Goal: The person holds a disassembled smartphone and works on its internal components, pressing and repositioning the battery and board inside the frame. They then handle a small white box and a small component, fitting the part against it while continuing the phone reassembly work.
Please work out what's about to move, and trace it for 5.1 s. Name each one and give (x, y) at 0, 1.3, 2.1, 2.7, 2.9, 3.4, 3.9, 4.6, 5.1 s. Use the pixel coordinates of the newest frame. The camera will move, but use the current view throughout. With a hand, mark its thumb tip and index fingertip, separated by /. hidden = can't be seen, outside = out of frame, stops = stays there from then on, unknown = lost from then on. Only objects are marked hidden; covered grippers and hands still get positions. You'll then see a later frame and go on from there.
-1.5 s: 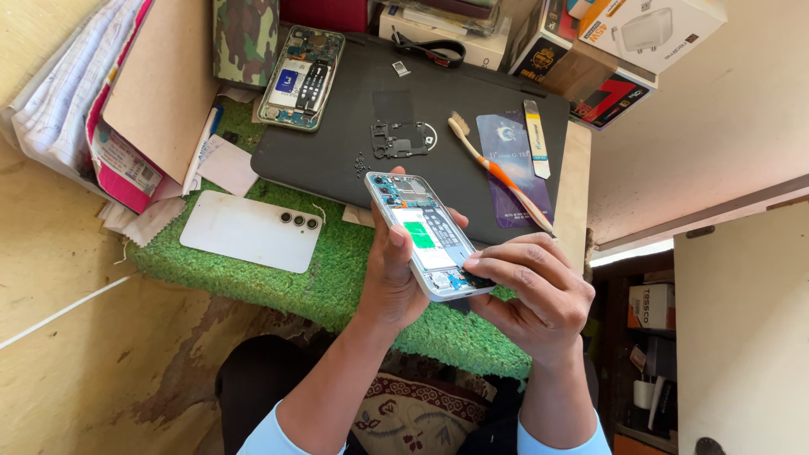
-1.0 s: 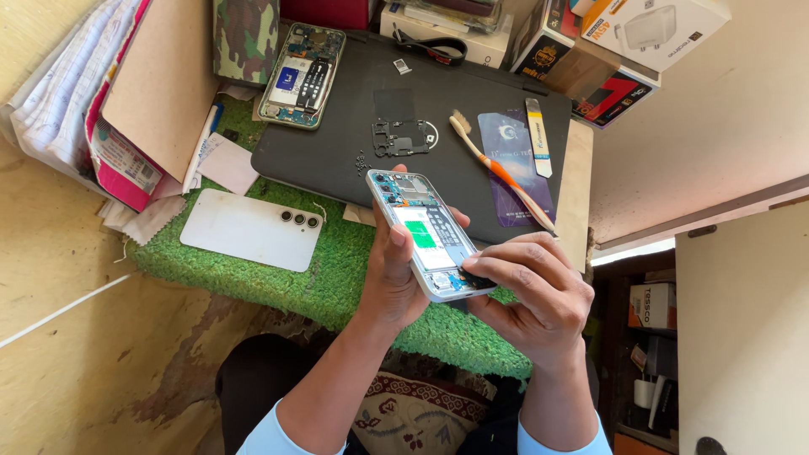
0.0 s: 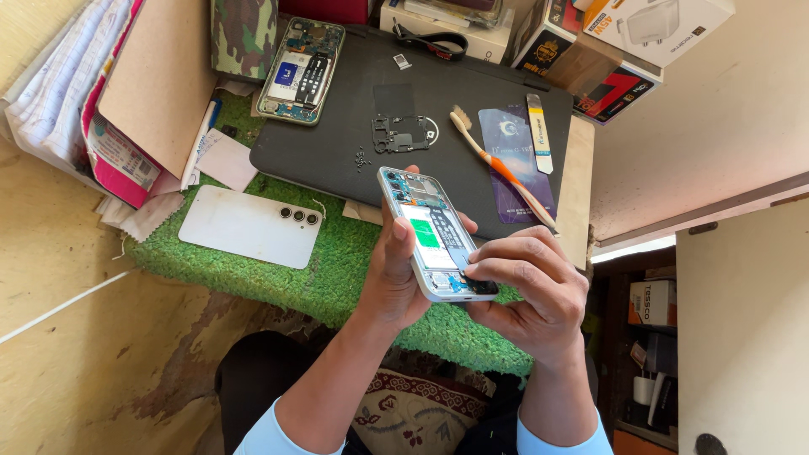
open smartphone with green battery sticker: (436, 234) (431, 238) (431, 236) (432, 237) (434, 242) (431, 242) (434, 249) (431, 250) (427, 254)
left hand: (394, 224)/(417, 166) (387, 224)/(417, 168) (389, 220)/(416, 165) (393, 222)/(415, 166) (394, 227)/(418, 169) (385, 230)/(413, 163) (393, 246)/(410, 162) (405, 251)/(403, 162) (413, 266)/(385, 161)
right hand: (451, 291)/(473, 265) (444, 300)/(467, 270) (442, 301)/(466, 271) (445, 300)/(473, 271) (447, 307)/(471, 277) (458, 306)/(488, 270) (462, 318)/(490, 286) (472, 308)/(492, 283) (472, 305)/(497, 286)

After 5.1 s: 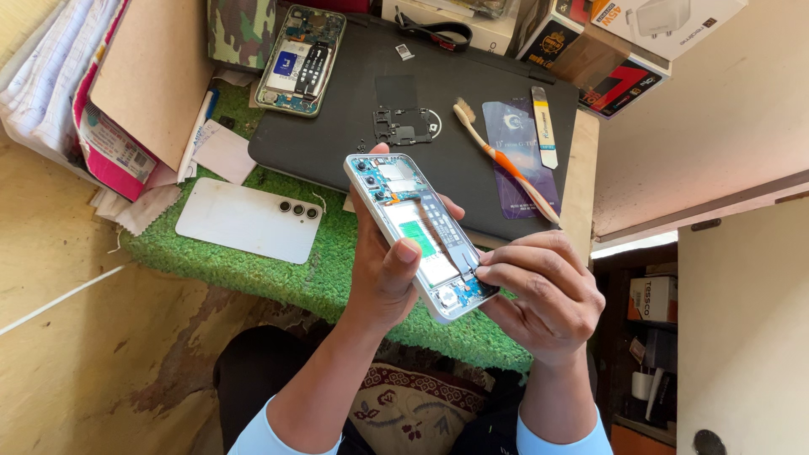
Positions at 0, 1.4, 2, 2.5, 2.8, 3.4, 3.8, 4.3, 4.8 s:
open smartphone with green battery sticker: (421, 235) (447, 237) (501, 277) (470, 249) (475, 251) (481, 261) stops
left hand: (406, 244)/(383, 148) (490, 297)/(387, 188) (477, 267)/(487, 256) (469, 265)/(478, 251) (472, 259)/(484, 255) (469, 280)/(471, 272) (477, 282)/(475, 273) stops
right hand: (463, 284)/(486, 266) (461, 277)/(470, 210) (467, 273)/(479, 227) (481, 277)/(499, 255) (493, 267)/(504, 249) (496, 278)/(512, 256) (498, 284)/(513, 261) (499, 286)/(512, 262) (509, 298)/(513, 264)

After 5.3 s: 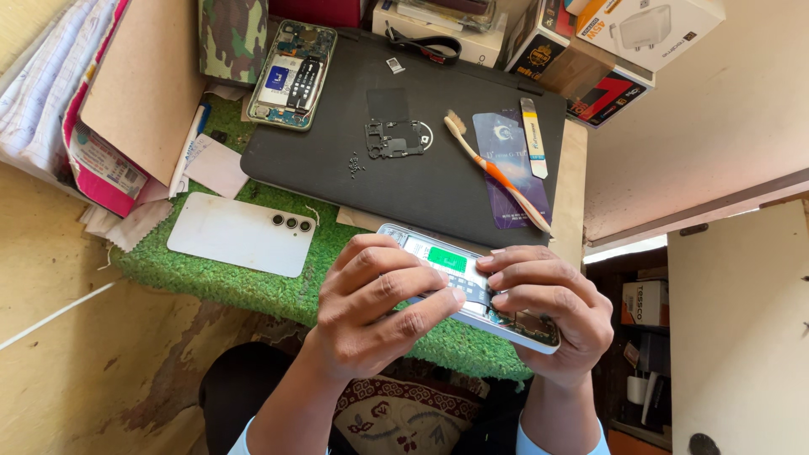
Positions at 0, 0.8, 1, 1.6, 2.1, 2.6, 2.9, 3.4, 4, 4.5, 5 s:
open smartphone with green battery sticker: (468, 287) (473, 286) (469, 280) (314, 194) (373, 199) (388, 205) (412, 206) (420, 208) (418, 204) (446, 196) (440, 199)
small black speaker module: hidden hidden hidden (445, 291) (470, 284) (475, 284) (438, 277) (442, 273) (455, 270) (467, 268) (466, 269)
left hand: (460, 308)/(461, 298) (465, 307)/(467, 297) (458, 310)/(461, 298) (297, 194)/(368, 154) (308, 187)/(396, 155) (326, 197)/(412, 171) (349, 207)/(433, 180) (388, 216)/(438, 181) (438, 275)/(448, 187) (460, 278)/(448, 212) (458, 269)/(447, 215)
right hand: (476, 320)/(499, 292) (490, 310)/(505, 291) (490, 315)/(502, 297) (456, 305)/(467, 279) (469, 300)/(479, 277) (492, 270)/(499, 257) (463, 274)/(472, 259) (449, 267)/(465, 250) (492, 248)/(493, 230) (492, 255)/(484, 251) (494, 264)/(482, 255)

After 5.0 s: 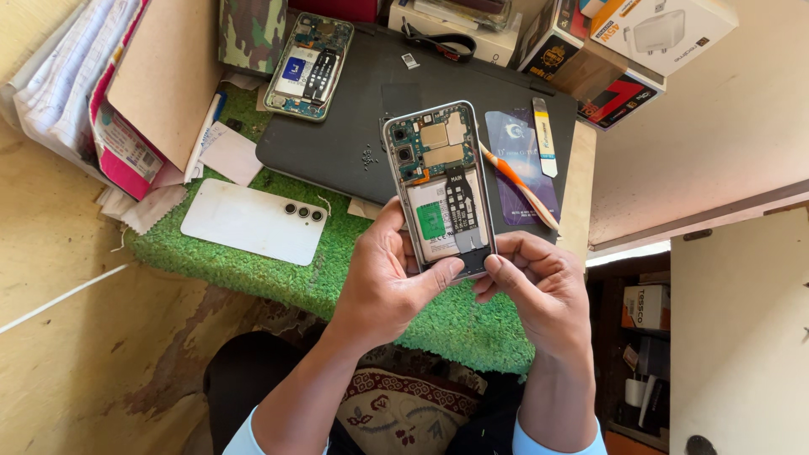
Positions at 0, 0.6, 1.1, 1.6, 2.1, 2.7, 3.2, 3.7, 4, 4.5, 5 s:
small black speaker module: (465, 264) (474, 264) (470, 262) (470, 262) (474, 263) (465, 261) (467, 262) (477, 269) (478, 273) (477, 275) (475, 279)
left hand: (458, 264)/(448, 209) (449, 274)/(453, 206) (456, 271)/(448, 208) (455, 268)/(448, 212) (458, 268)/(452, 215) (448, 257)/(448, 218) (446, 259)/(446, 219) (459, 273)/(450, 226) (462, 278)/(454, 224) (457, 283)/(450, 228) (454, 289)/(448, 229)
right hand: (493, 260)/(481, 251) (509, 254)/(499, 249) (502, 258)/(495, 249) (498, 258)/(491, 248) (491, 258)/(488, 256) (501, 262)/(478, 256) (508, 266)/(480, 252) (512, 259)/(490, 252) (512, 259)/(491, 257) (511, 262)/(488, 256) (507, 266)/(487, 259)

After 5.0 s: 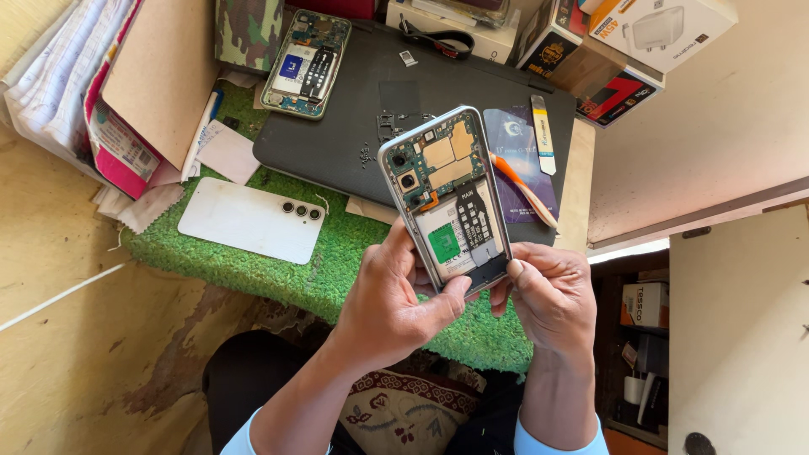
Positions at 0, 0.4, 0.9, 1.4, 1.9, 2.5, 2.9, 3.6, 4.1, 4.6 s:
open smartphone with green battery sticker: (447, 203) (442, 199) (443, 187) (444, 191) (445, 194) (455, 213) (441, 270) (446, 301) (443, 320) (455, 321)
small black speaker module: (482, 276) (477, 272) (464, 261) (464, 262) (463, 261) (453, 286) (483, 318) (514, 367) stops
left hand: (462, 286)/(454, 225) (458, 277)/(455, 218) (453, 258)/(450, 209) (455, 261)/(457, 214) (449, 265)/(451, 217) (458, 279)/(454, 234) (419, 282)/(416, 210) (400, 324)/(413, 230) (396, 345)/(405, 247) (406, 370)/(396, 263)
right hand: (514, 262)/(493, 256) (511, 258)/(490, 256) (489, 256)/(479, 249) (490, 249)/(477, 240) (491, 250)/(478, 245) (471, 282)/(468, 257) (494, 294)/(475, 258) (503, 305)/(512, 299) (495, 328)/(510, 295) (520, 280)/(524, 267)

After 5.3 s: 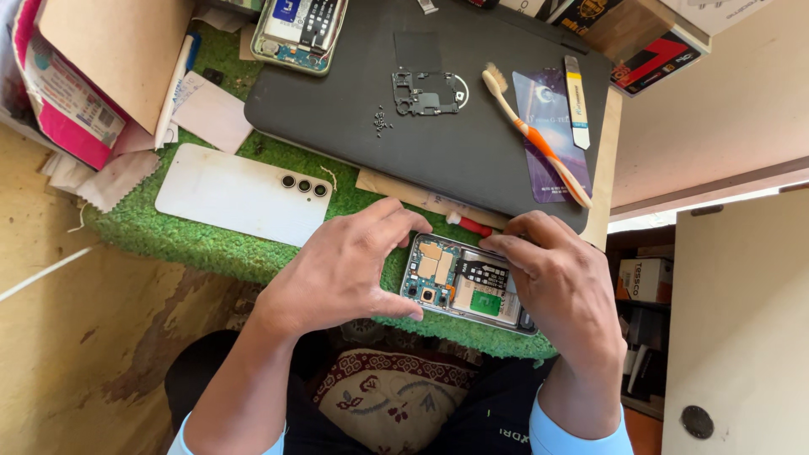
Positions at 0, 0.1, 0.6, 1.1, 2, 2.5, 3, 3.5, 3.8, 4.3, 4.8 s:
left hand: (420, 320)/(421, 227) (421, 321)/(423, 227) (419, 323)/(422, 232) (420, 323)/(424, 229) (420, 318)/(424, 224) (424, 320)/(428, 224) (426, 309)/(434, 218) (425, 309)/(434, 219) (423, 308)/(433, 219) stops
right hand: (503, 251)/(490, 240) (503, 250)/(492, 237) (506, 250)/(508, 237) (507, 250)/(515, 243) (469, 306)/(461, 293) (462, 304)/(454, 288) (465, 306)/(453, 283) (466, 303)/(456, 279) (465, 305)/(459, 284) (464, 306)/(457, 279) (458, 304)/(461, 280)

